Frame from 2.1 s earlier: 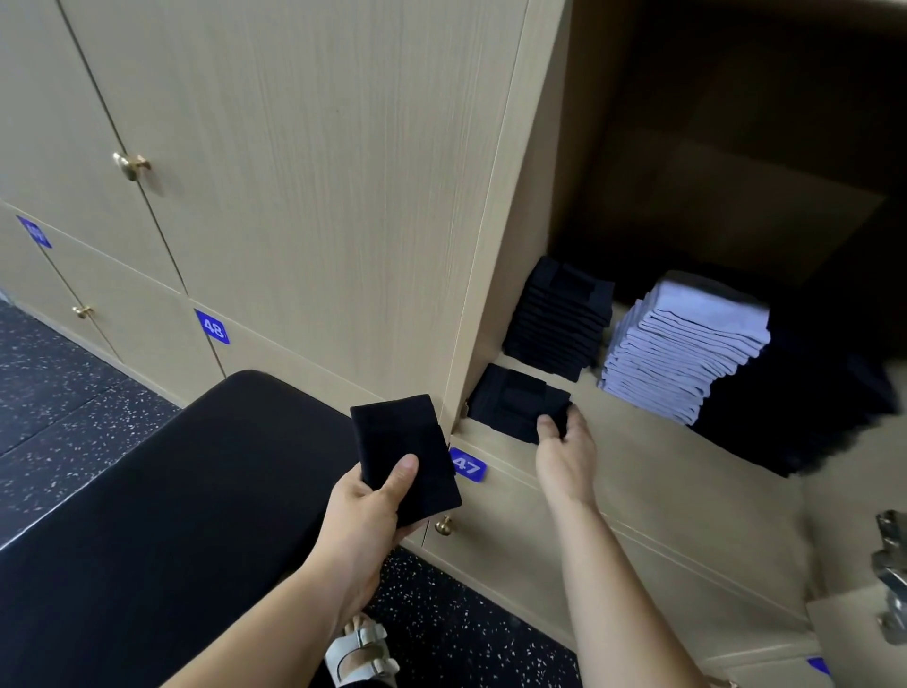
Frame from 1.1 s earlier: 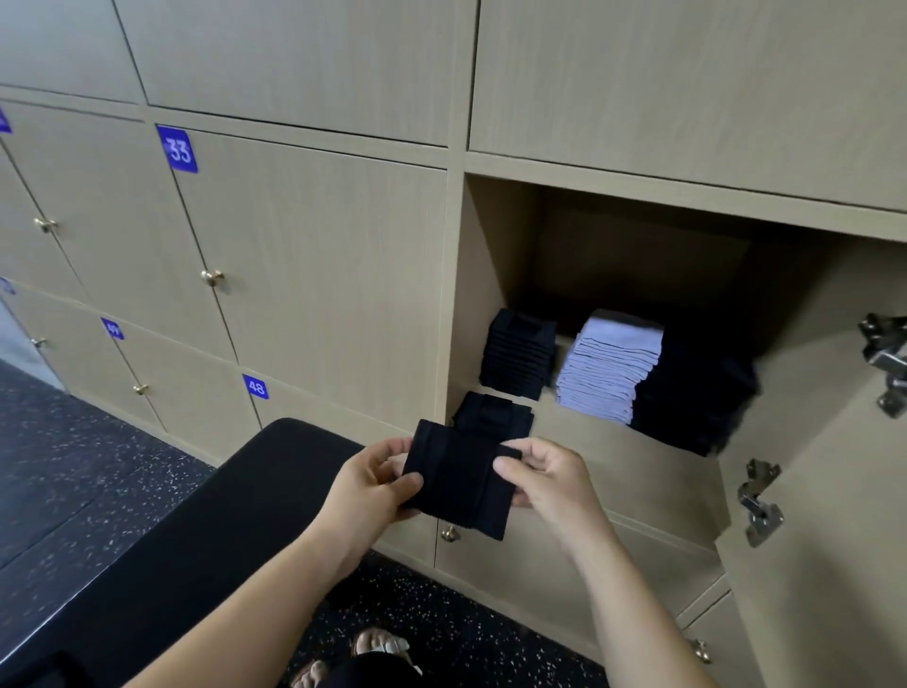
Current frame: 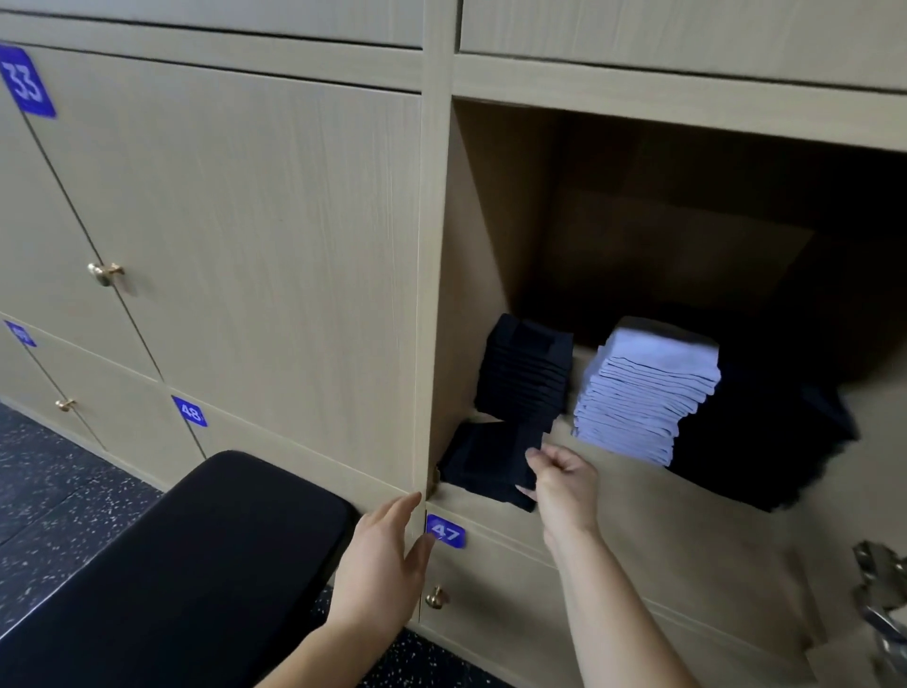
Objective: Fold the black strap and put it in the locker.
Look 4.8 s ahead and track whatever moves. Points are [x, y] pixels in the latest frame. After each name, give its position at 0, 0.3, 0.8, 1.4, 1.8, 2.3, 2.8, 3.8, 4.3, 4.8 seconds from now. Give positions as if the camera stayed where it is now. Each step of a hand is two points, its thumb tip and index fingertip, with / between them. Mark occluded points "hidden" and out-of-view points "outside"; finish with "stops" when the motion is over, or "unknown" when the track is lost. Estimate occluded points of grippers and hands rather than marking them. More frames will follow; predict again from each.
left hand: [430, 519]/[416, 473] [435, 523]/[423, 475] [416, 535]/[403, 474] unknown
right hand: [530, 451]/[525, 444] [525, 475]/[538, 462] [531, 501]/[545, 467] outside unknown

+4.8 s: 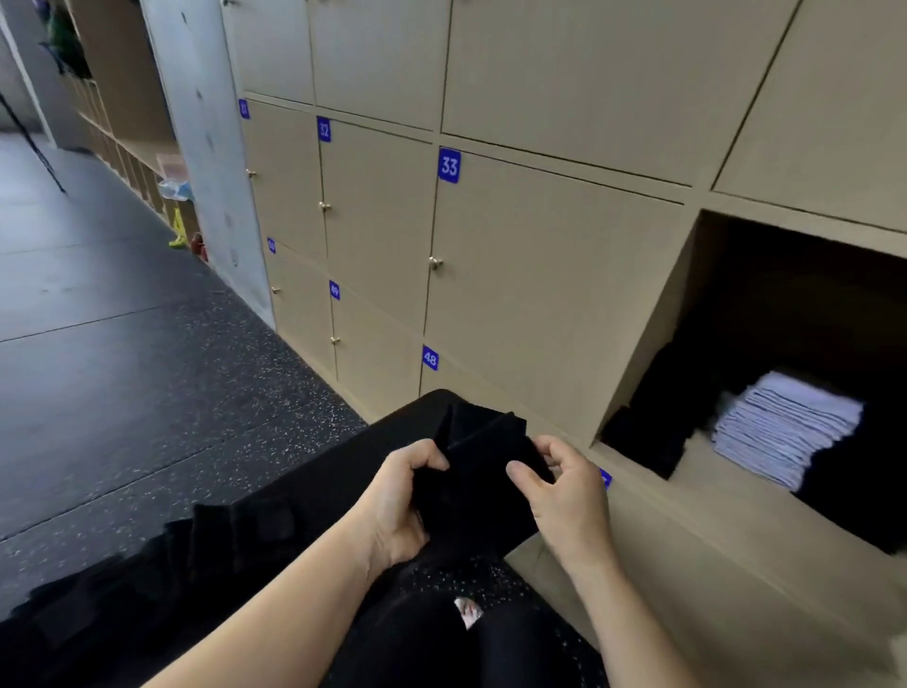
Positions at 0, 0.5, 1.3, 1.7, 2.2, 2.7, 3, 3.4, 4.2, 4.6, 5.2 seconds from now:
folded black strap: [489, 475] [608, 488] [665, 475] [671, 458] [681, 424] [657, 429] [651, 429] [652, 427] [657, 419] stops
folded black strap: hidden hidden [627, 450] [627, 451] [588, 437] [583, 436] [581, 440] [583, 438] [594, 433] [606, 448] [671, 447]
folded black strap: hidden hidden [637, 524] [632, 513] [584, 489] [576, 487] [573, 490] [574, 490] [587, 486] [594, 514] [605, 531]
left hand: [450, 469]/[474, 482] [583, 450]/[601, 475] [644, 466]/[642, 477] [645, 471]/[630, 464] [589, 448]/[577, 441] [584, 448]/[574, 442] [581, 452]/[571, 445] [582, 453]/[573, 445] [595, 445]/[584, 436] [607, 455]/[597, 452] [590, 479]/[597, 466]
right hand: [509, 463]/[516, 439] [627, 482]/[644, 455] [679, 480]/[682, 475] [691, 478]/[690, 477] [706, 434]/[717, 452] [673, 434]/[681, 434] [650, 446]/[674, 440] [654, 454]/[690, 437] [677, 434]/[696, 430] [621, 469]/[627, 466] [701, 447]/[702, 446]

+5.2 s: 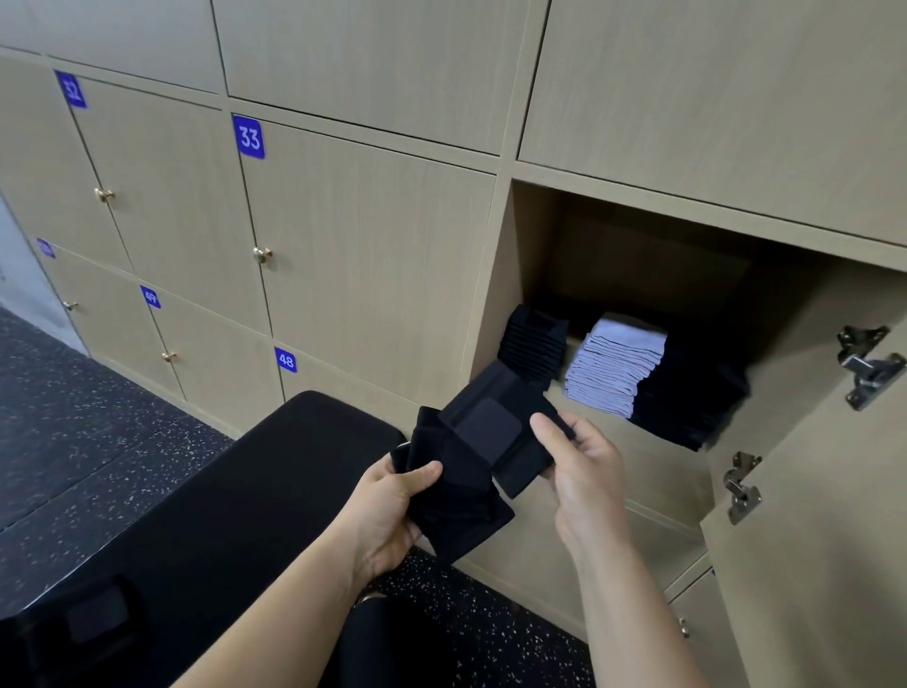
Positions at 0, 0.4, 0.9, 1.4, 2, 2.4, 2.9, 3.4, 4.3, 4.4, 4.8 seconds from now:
folded black strap: [503, 427] [526, 429] [498, 449] [525, 406] [510, 381] [510, 386] [509, 376] stops
folded black strap: [442, 457] [447, 452] [444, 424] [461, 410] [443, 403] [445, 408] [450, 407] [492, 418] [508, 427] [514, 424] [535, 374]
folded black strap: [461, 521] [470, 513] [470, 497] [472, 456] [454, 444] [455, 448] [457, 450] [442, 440] [461, 425] [461, 425] [461, 412]
left hand: [441, 472]/[447, 456] [449, 466]/[454, 449] [461, 435]/[459, 427] [450, 415]/[451, 411] [433, 410]/[433, 406] [433, 414]/[434, 410] [439, 413]/[439, 408] [412, 407]/[435, 417] [464, 415]/[463, 408] [460, 413]/[462, 409] [450, 401]/[453, 398]
right hand: [532, 418]/[532, 417] [549, 414]/[547, 408] [529, 433]/[535, 427] [551, 421]/[553, 418] [536, 387]/[540, 386] [537, 392]/[540, 388] [480, 404]/[484, 407] [501, 425]/[504, 424] [532, 448]/[531, 448] [540, 441]/[538, 439] [563, 387]/[562, 386]

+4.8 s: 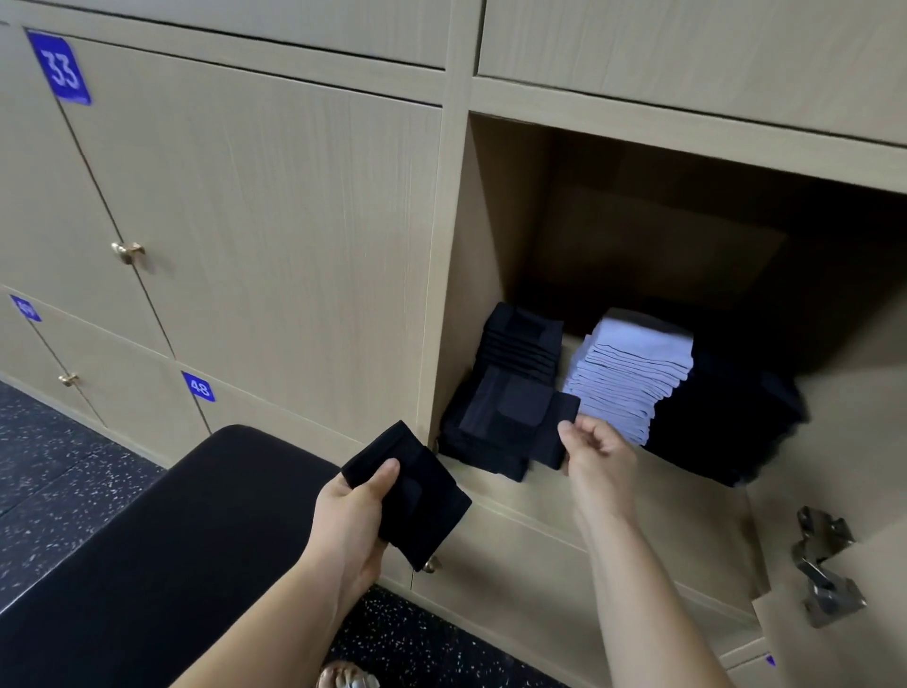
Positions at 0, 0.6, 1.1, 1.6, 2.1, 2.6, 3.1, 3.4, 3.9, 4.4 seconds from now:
folded black strap: [520, 416] [486, 412] [494, 412] [494, 412] [494, 412] hidden hidden hidden hidden hidden
folded black strap: [410, 492] [401, 488] [415, 489] [472, 515] [501, 457] [491, 401] [488, 409] [483, 410] [483, 410] hidden
left hand: [398, 463]/[403, 456] [392, 465]/[395, 457] [404, 462]/[411, 455] [407, 517]/[412, 476] [436, 475]/[429, 445] [417, 486]/[409, 455] [418, 484]/[411, 452] [418, 479]/[411, 446] [244, 586]/[229, 492] unknown
right hand: [560, 425]/[559, 423] [528, 408]/[534, 407] [469, 501]/[474, 495] [511, 506]/[512, 524] [538, 459]/[543, 479] [530, 399]/[530, 396] [528, 412]/[536, 407] [513, 413]/[536, 405] [394, 502]/[434, 421] outside

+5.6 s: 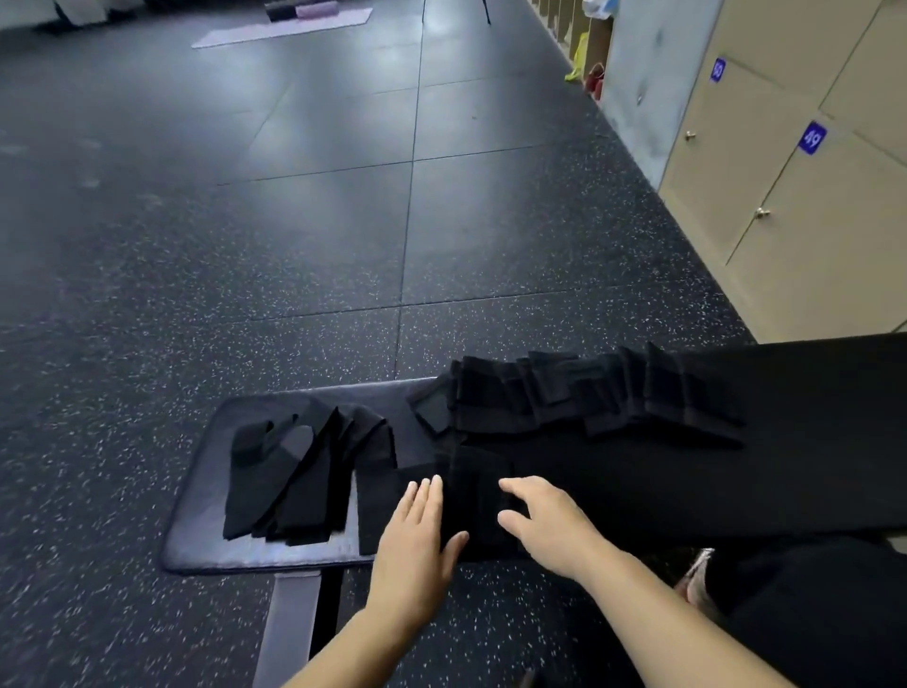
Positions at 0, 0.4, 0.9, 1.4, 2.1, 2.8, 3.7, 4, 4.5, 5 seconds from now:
folded black strap: [482, 489] [536, 485] [542, 485] [541, 483] [543, 483] outside hidden hidden outside outside
folded black strap: hidden hidden [501, 472] [500, 470] [503, 470] [809, 353] outside outside outside outside
folded black strap: hidden hidden [476, 473] [477, 472] [481, 470] [747, 352] outside outside outside outside
left hand: [464, 519]/[432, 462] [521, 506]/[489, 448] [510, 480]/[446, 445] [511, 484]/[468, 443] [514, 487]/[492, 463] [840, 390]/[800, 368] outside outside outside outside
right hand: [500, 506]/[499, 470] [554, 498]/[557, 468] [543, 483]/[579, 459] [539, 486]/[576, 456] [538, 491]/[573, 462] [872, 401]/outside unknown

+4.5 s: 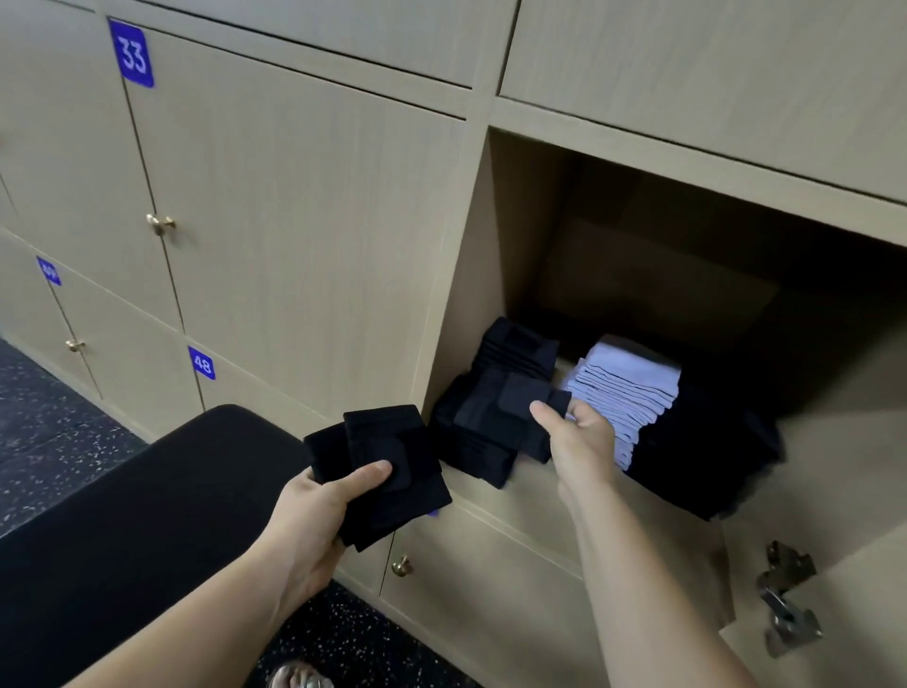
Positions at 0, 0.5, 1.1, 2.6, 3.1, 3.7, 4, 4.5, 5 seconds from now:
folded black strap: [512, 411] [482, 399] [483, 405] [471, 412] [471, 412] [471, 412] [471, 412] hidden hidden
folded black strap: [395, 465] [384, 466] [389, 468] [387, 609] [431, 584] [537, 429] [505, 382] [485, 403] [485, 404]
folded black strap: [330, 461] [325, 461] [329, 460] [268, 583] [298, 535] [365, 475] [368, 456] stops
left hand: [391, 470]/[383, 453] [381, 475]/[376, 457] [385, 475]/[382, 457] [279, 520]/[318, 527] [369, 553]/[362, 508] [367, 444]/[375, 441] [370, 431]/[374, 432] stops
right hand: [531, 402]/[541, 416] [500, 392]/[509, 388] [503, 413]/[534, 403] [435, 574]/[436, 545] [509, 559]/[520, 536] [571, 447]/[568, 463] [535, 398]/[536, 410] [521, 403]/[536, 399] [516, 409]/[555, 413]

